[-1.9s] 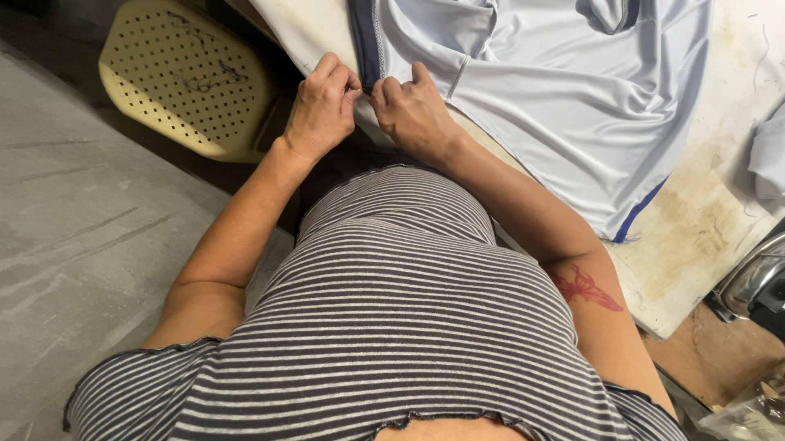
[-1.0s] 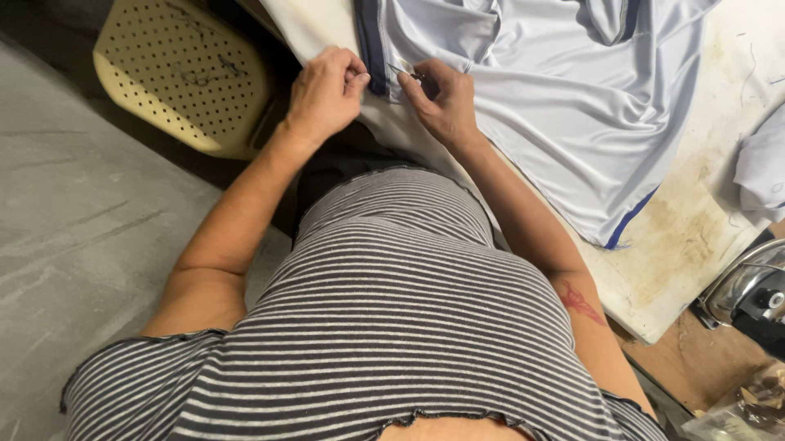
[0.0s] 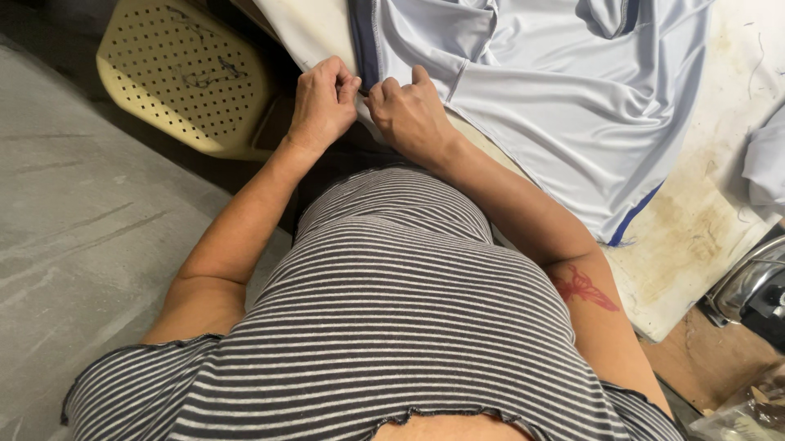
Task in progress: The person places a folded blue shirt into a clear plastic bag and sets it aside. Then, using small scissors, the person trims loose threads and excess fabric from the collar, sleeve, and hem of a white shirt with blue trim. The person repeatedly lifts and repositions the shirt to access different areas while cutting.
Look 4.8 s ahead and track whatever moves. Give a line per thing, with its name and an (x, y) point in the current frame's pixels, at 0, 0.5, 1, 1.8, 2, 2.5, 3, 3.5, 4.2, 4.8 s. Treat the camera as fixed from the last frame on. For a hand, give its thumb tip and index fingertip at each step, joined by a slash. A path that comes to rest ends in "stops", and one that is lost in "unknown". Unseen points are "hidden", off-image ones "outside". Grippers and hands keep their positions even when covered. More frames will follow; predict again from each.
white shirt with blue trim: (540, 86) (547, 79) (466, 24) (462, 36) (459, 32) (516, 105) (502, 125) (543, 110) (508, 103) (497, 80)
small thread scissors: (367, 97) (456, 99) (614, 248) (619, 72) (636, 108) (648, 222) (641, 190) (634, 16) (604, 47) (534, 51)
left hand: (356, 78)/(344, 85) (347, 63)/(332, 34) outside outside outside outside (601, 122)/(631, 120) (601, 5)/outside (513, 17)/outside (512, 11)/outside
right hand: (368, 102)/(384, 99) (451, 107)/(469, 104) (607, 234)/(606, 240) (595, 66)/(606, 74) (622, 113)/(622, 116) (631, 217)/(638, 226) (633, 183)/(636, 183) (613, 25)/(602, 27) (610, 17)/(577, 29) (548, 51)/(518, 79)

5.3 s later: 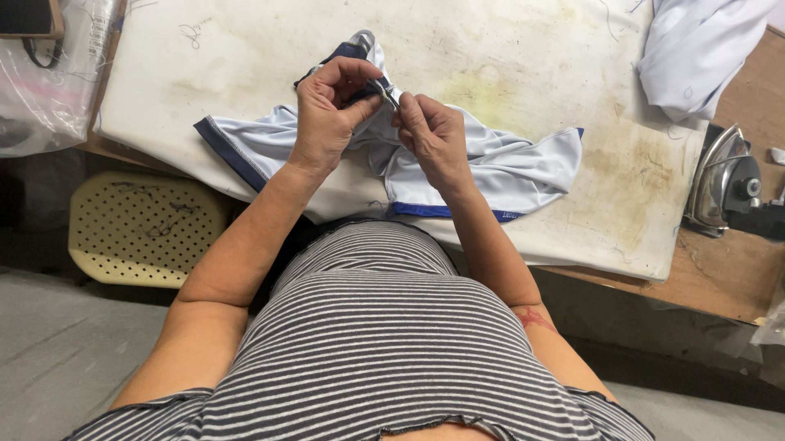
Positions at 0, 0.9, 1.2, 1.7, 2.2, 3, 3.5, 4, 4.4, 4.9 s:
white shirt with blue trim: (392, 147) (408, 164) (410, 164) (435, 180) (426, 164) (409, 160) (420, 156) (420, 164) stops
small thread scissors: (391, 100) (414, 106) (427, 100) (457, 100) (457, 98) (469, 103) (467, 116) (446, 127) stops
left hand: (381, 97)/(378, 78) (391, 121)/(388, 71) (411, 118)/(413, 106) (413, 134)/(430, 128) (403, 108)/(423, 89) (419, 124)/(430, 114) (422, 126)/(447, 105) (420, 138)/(451, 116) (420, 139)/(449, 116) (408, 130)/(437, 105)
right hand: (407, 97)/(396, 125) (400, 110)/(399, 102) (405, 113)/(408, 108) (431, 116)/(429, 118) (469, 109)/(450, 111) (434, 115)/(436, 109) (479, 115)/(464, 135) (455, 130)/(448, 146) (456, 129)/(448, 144) (462, 131)/(455, 145)

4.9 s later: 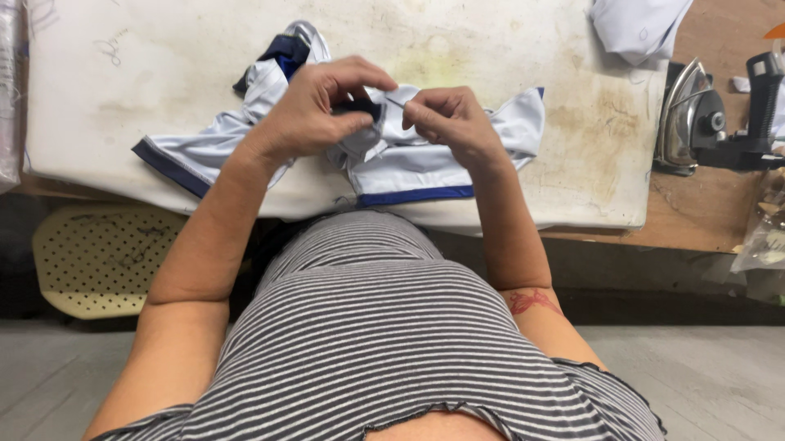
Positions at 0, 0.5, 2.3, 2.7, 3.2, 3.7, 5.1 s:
white shirt with blue trim: (374, 149) (368, 140) (311, 42) (345, 46) (278, 52) (250, 54) (426, 89)
small thread scissors: (399, 105) (446, 119) (576, 105) (478, 96) (462, 59) outside (474, 102)
left hand: (360, 117)/(383, 86) (324, 107)/(346, 73) outside (310, 166)/(312, 110) (277, 121)/(278, 95) (347, 151)/(353, 133) (361, 21)/(360, 0)
right hand: (415, 109)/(412, 124) (434, 119)/(438, 108) (549, 97)/(572, 75) (470, 100)/(484, 86) (441, 66)/(437, 56) outside (455, 97)/(455, 96)

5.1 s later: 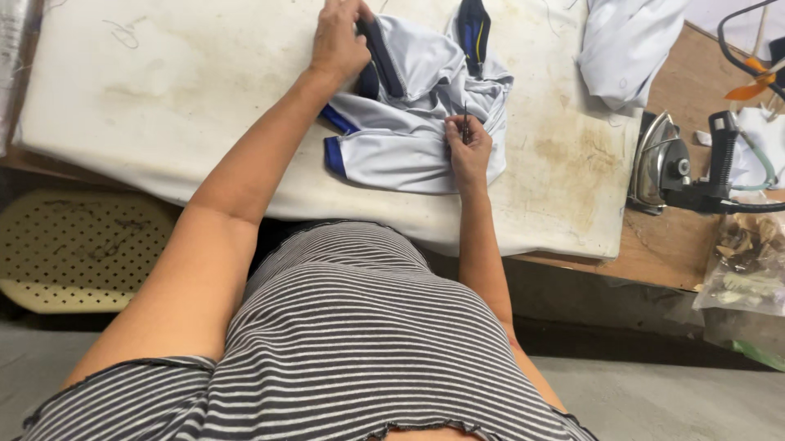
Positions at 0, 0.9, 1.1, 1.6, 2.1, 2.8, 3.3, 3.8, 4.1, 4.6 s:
small thread scissors: (466, 127) (417, 95) (395, 103) (393, 100) (397, 102) (380, 149) (403, 112) (432, 130) (387, 141) (368, 179)
left hand: (367, 41)/(368, 23) (370, 86)/(357, 68) (369, 93)/(376, 78) (375, 94)/(384, 80) (373, 86)/(378, 67) (346, 156)/(338, 148) (366, 154)/(367, 146) (372, 146)/(385, 131) (377, 152)/(390, 138) (290, 101)/(296, 77)
right hand: (449, 121)/(448, 121) (418, 92)/(406, 107) (401, 104)/(397, 117) (395, 104)/(392, 118) (406, 98)/(401, 113) (358, 157)/(365, 143) (380, 135)/(388, 124) (424, 115)/(414, 125) (393, 143)/(400, 164) (356, 190)/(362, 165)

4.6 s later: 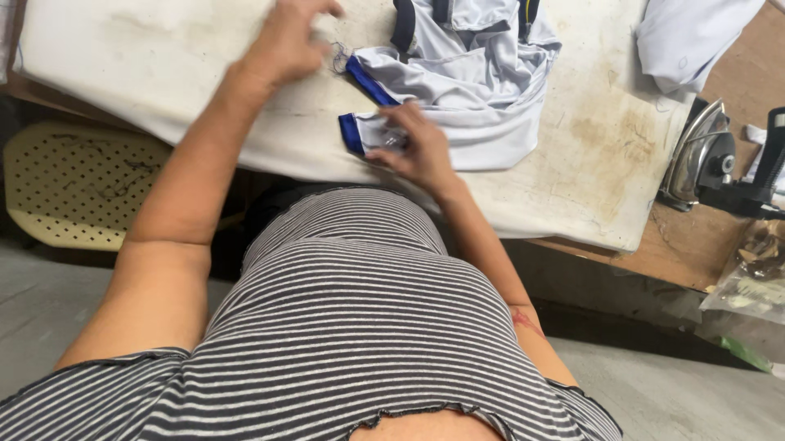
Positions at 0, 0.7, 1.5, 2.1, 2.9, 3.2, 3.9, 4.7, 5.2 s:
white shirt with blue trim: (460, 86) (472, 88) (465, 94) (465, 96) (465, 98) (469, 101) stops
small thread scissors: (395, 138) (411, 78) (373, 113) (365, 113) (358, 112) (366, 115) (414, 95) (379, 108) (375, 109)
left hand: (322, 43)/(331, 15) (369, 103)/(359, 85) (346, 102)/(342, 103) (345, 103)/(341, 106) (341, 101)/(339, 106) (341, 102)/(339, 106) (255, 79)/(263, 73) (342, 100)/(337, 103) (344, 103)/(340, 104)
right hand: (381, 149)/(390, 123) (401, 83)/(398, 76) (367, 121)/(377, 115) (363, 122)/(375, 119) (360, 116)/(373, 120) (366, 122)/(381, 122) (399, 94)/(412, 94) (374, 118)/(385, 113) (371, 118)/(385, 116)

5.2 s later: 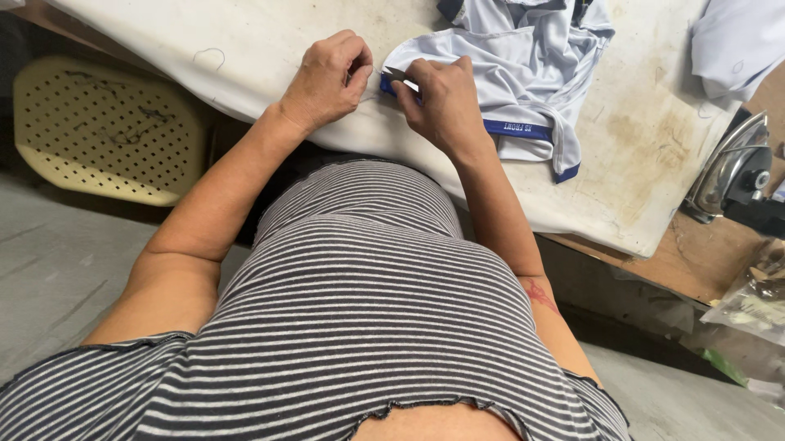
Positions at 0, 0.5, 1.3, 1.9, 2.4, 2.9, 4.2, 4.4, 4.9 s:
white shirt with blue trim: (509, 76) (507, 76) (543, 82) (507, 78) (503, 81) (512, 74) (538, 47) (552, 58) (526, 47)
small thread scissors: (400, 77) (389, 76) (490, 35) (414, 88) (390, 88) (437, 95) (483, 11) outside (435, 59)
left hand: (368, 67)/(363, 67) (369, 73)/(365, 73) (287, 19)/(290, 19) (371, 87)/(364, 84) (366, 82)/(361, 83) (326, 59)/(354, 39) (421, 63)/(417, 37) (420, 60)/(438, 43) (411, 75)/(438, 34)
right hand: (395, 86)/(409, 86) (388, 83)/(402, 84) (466, 25)/(480, 30) (396, 89)/(408, 82) (386, 99)/(394, 88) (415, 106)/(433, 87) (452, 20)/(454, 23) (497, 7)/(475, 10) (448, 62)/(442, 85)

